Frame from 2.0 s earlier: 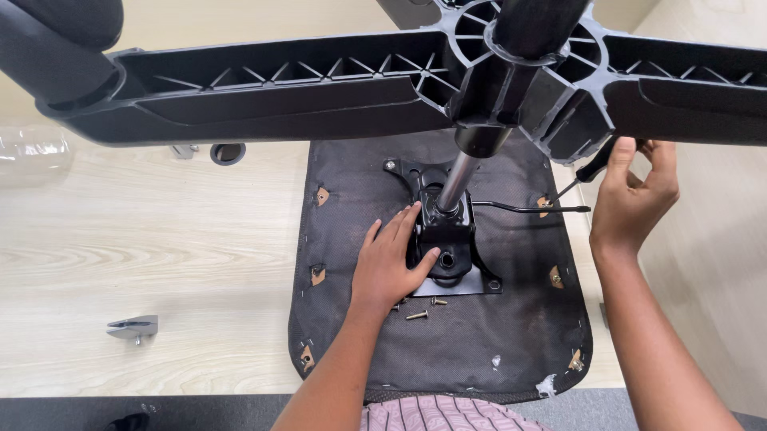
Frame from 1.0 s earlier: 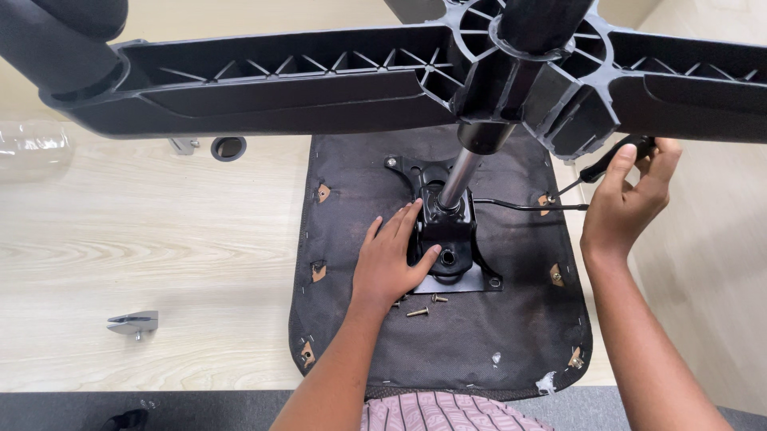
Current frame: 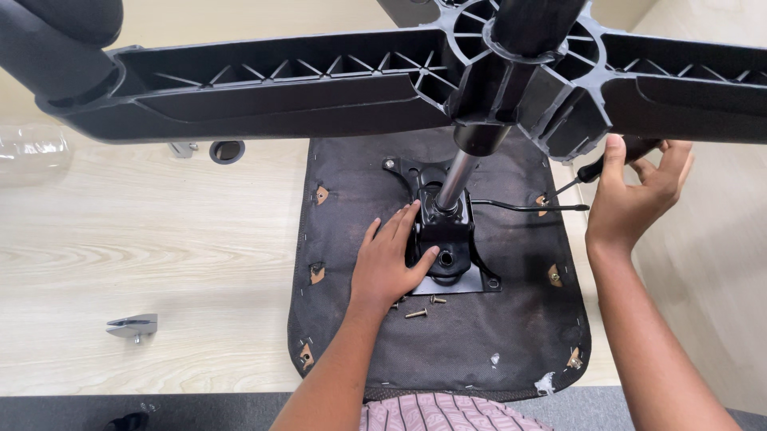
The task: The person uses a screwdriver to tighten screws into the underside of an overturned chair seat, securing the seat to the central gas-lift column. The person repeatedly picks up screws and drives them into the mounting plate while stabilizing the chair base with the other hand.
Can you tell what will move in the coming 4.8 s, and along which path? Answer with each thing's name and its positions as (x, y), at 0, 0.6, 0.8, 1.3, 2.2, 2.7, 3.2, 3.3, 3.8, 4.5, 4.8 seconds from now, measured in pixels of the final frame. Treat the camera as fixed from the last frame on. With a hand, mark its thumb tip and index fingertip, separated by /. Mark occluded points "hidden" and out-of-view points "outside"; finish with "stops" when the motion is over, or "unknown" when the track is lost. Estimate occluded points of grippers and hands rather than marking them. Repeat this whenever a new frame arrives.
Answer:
black-handled screwdriver: (592, 171) (605, 170) (607, 174) (571, 233) (534, 257) (540, 279) (521, 275) (522, 274) (507, 286) (496, 278) (496, 279)
metal screw: (543, 200) (542, 202) (530, 206) (529, 213) (522, 214) (501, 230) (468, 247) (467, 246) (447, 247) (442, 255) (436, 255)
left hand: (436, 250)/(414, 199) (437, 250)/(414, 199) (437, 249)/(414, 198) (436, 249)/(415, 198) (435, 251)/(413, 200) (434, 250)/(430, 211) (438, 257)/(442, 233) (440, 259)/(442, 233) (440, 259)/(443, 234) (436, 258)/(431, 245) (431, 255)/(424, 245)
right hand: (621, 139)/(650, 127) (656, 146)/(676, 127) (677, 149)/(670, 142) (555, 187)/(565, 191) (523, 214)/(542, 218) (502, 231)/(507, 238) (468, 250)/(475, 261) (468, 248)/(476, 259) (448, 248)/(457, 242) (444, 252)/(450, 242) (456, 236)/(455, 227)

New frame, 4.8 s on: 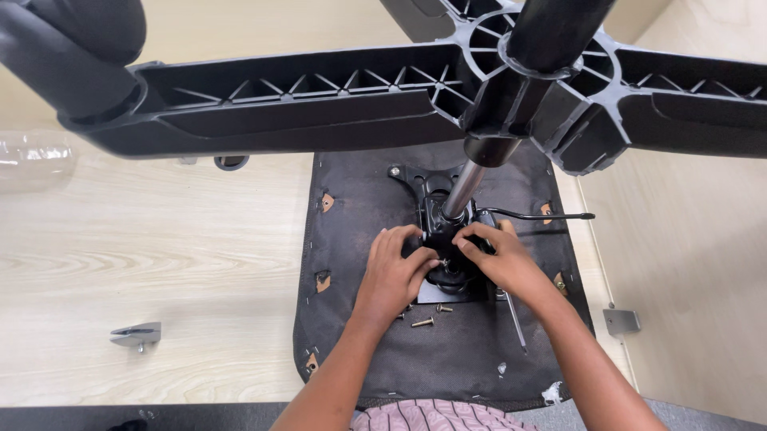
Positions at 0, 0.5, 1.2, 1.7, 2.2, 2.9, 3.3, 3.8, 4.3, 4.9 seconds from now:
black-handled screwdriver: (502, 287) (568, 240) (618, 254) (622, 255) (621, 258) (622, 257) (630, 262) (626, 261) (616, 259) (604, 256)
metal screw: (442, 263) (402, 281) hidden hidden hidden hidden hidden hidden hidden hidden
left hand: (437, 263)/(431, 254) (421, 298)/(419, 290) (442, 312)/(420, 254) (441, 308)/(411, 250) (438, 304)/(409, 247) (433, 297)/(409, 248) (433, 295)/(410, 248) stops
right hand: (461, 244)/(460, 235) (568, 192)/(582, 175) (647, 221)/(687, 217) (661, 226)/(701, 221) (658, 231)/(700, 227) (655, 232)/(698, 223) (674, 243)/(707, 232) (682, 232)/(695, 230) (696, 223)/(675, 225) (665, 204)/(663, 221)

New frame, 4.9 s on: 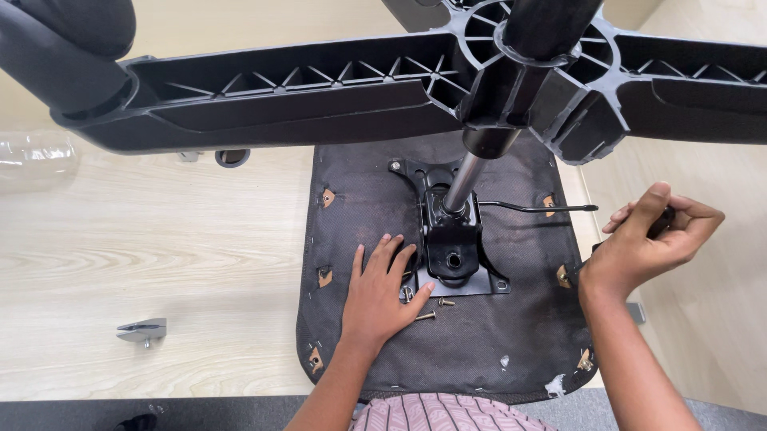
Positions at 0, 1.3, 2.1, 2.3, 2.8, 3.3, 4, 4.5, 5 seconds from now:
right hand: (666, 193)/(664, 211) (669, 193)/(669, 204) (683, 201)/(674, 192) (656, 193)/(659, 196) (671, 200)/(665, 196) (684, 206)/(678, 198) (673, 204)/(675, 198) (653, 198)/(664, 187) (642, 194)/(652, 186)

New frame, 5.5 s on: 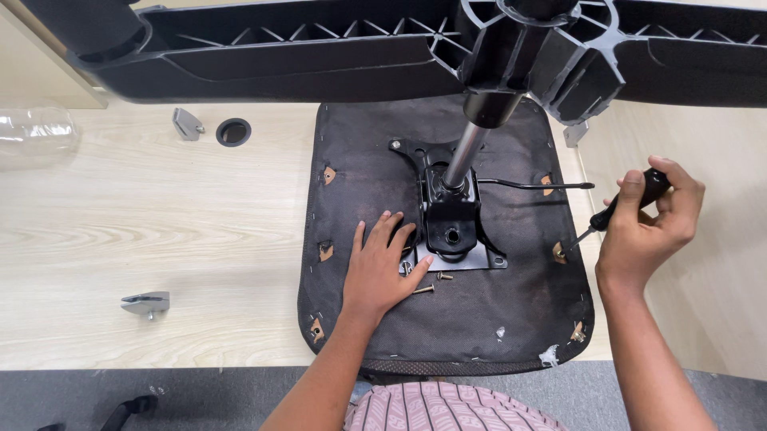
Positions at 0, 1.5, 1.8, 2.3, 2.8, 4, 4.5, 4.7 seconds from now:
black-handled screwdriver: (605, 218) (613, 224) stops
right hand: (641, 172)/(648, 165) (655, 186)/(676, 179) (662, 185)/(670, 169) (675, 196)/(677, 173) (665, 183)/(670, 184) (676, 204)/(692, 179) (667, 200)/(681, 181) (670, 199)/(677, 180)

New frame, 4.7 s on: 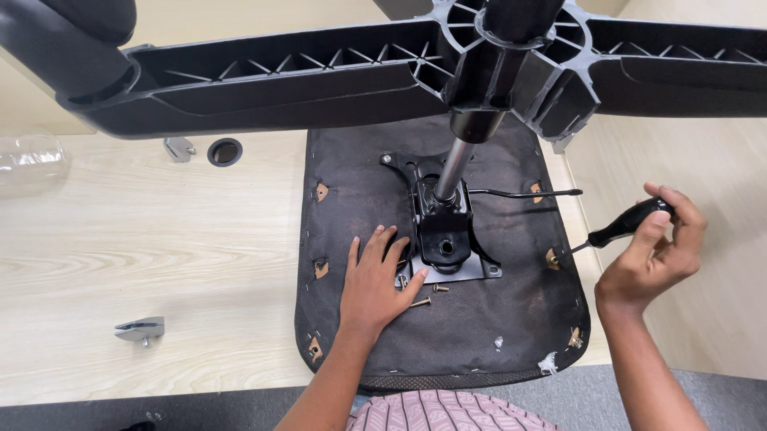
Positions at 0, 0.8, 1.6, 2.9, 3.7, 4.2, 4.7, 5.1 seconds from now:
right hand: (659, 206)/(665, 187) (667, 210)/(673, 186) (662, 207)/(677, 186) (652, 202)/(666, 190) (665, 206)/(672, 184) (656, 210)/(677, 198) (664, 203)/(676, 187) (670, 203)/(686, 180)

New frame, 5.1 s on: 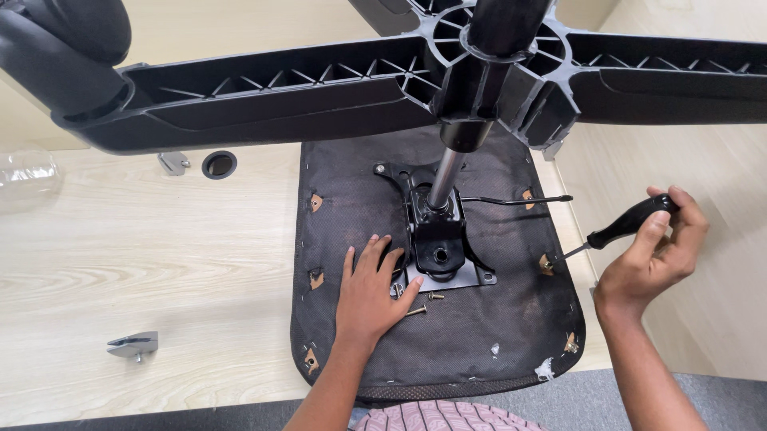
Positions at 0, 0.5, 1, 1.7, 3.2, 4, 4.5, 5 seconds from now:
right hand: (659, 210)/(674, 189) (644, 219)/(670, 193) (645, 219)/(667, 193) (647, 214)/(668, 194) (653, 219)/(679, 190) (645, 217)/(667, 194) stops

